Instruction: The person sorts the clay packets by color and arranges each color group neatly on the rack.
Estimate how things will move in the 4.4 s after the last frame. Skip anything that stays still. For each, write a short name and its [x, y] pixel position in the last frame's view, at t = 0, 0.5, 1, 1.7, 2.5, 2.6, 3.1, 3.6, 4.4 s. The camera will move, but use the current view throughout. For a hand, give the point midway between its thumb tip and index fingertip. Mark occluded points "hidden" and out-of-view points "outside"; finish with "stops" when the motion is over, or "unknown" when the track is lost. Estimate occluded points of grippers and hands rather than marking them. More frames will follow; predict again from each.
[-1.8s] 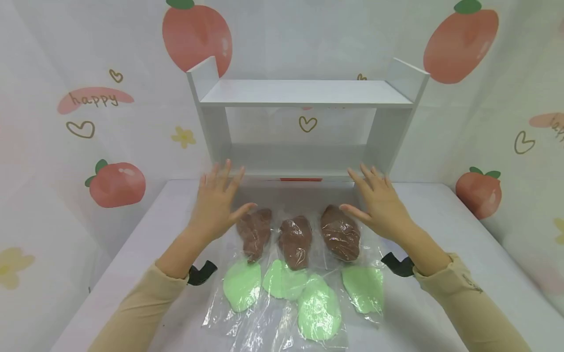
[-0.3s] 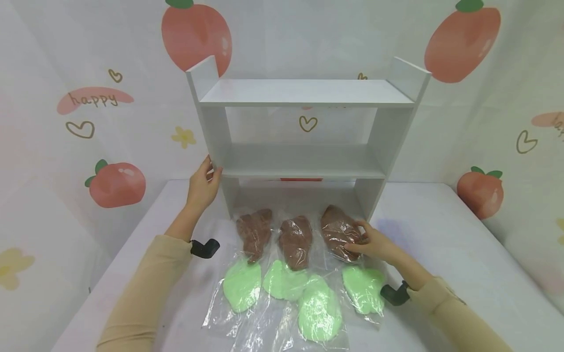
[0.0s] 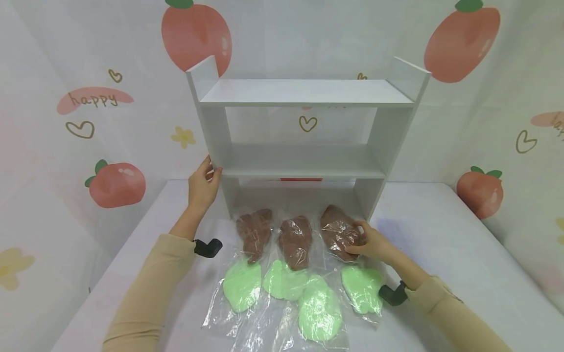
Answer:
brown clay packet: [340, 233] [341, 232] [340, 228] [332, 220] [318, 212] [317, 209] [311, 182] [296, 139] [262, 95]
right hand: [347, 238] [349, 236] [348, 228] [343, 221] [334, 216] [333, 213] [332, 186] [318, 143] [278, 86]

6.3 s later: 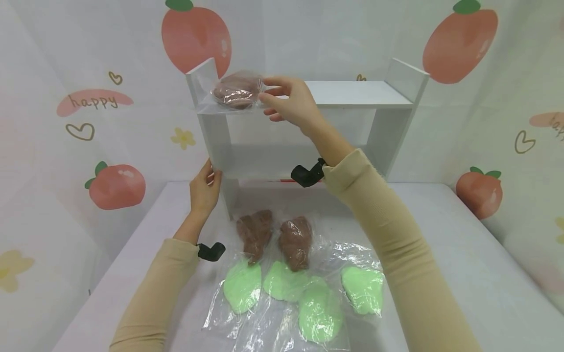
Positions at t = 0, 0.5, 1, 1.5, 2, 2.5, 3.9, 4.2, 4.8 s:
right hand: [257, 87] [276, 99] [289, 130] [304, 177] [314, 208] [316, 226] [312, 243] [310, 245] [314, 238]

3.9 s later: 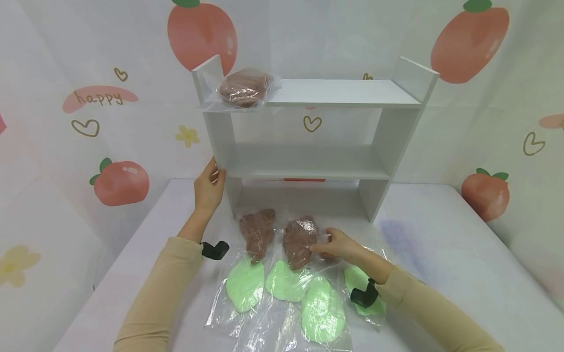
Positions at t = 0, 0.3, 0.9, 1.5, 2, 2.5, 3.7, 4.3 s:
brown clay packet: [300, 242] [301, 241] [307, 234] [313, 228] [316, 222] [319, 210] [326, 162] [338, 122]
right hand: [316, 243] [313, 245] [317, 238] [333, 209] [328, 212] [331, 201] [347, 146] [362, 104]

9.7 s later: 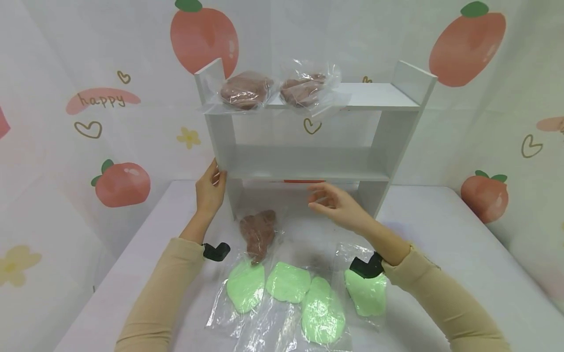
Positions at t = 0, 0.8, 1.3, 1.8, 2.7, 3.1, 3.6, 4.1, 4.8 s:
brown clay packet: [258, 235] [258, 235] [258, 235] [260, 235] [261, 235] [263, 233] [270, 231] [278, 232] [289, 226]
right hand: [306, 199] [283, 224] [272, 226] [264, 226] [269, 229] [273, 228] [281, 223] [290, 223] [304, 219]

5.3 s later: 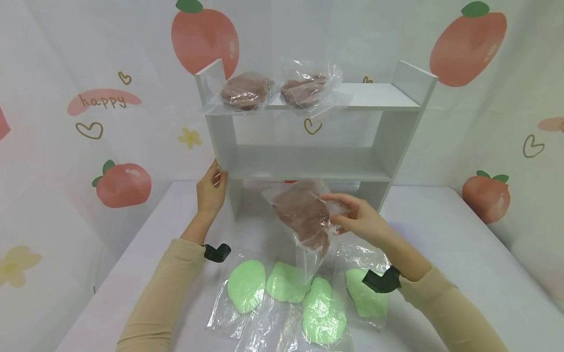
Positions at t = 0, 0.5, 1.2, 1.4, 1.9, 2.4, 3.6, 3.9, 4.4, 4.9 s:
brown clay packet: [305, 214] [329, 197] [364, 168] [376, 158] [402, 144] [395, 119] [368, 95] stops
right hand: [323, 210] [351, 191] [393, 164] [407, 155] [436, 135] [426, 109] [393, 78] [392, 76] [397, 77] [412, 89]

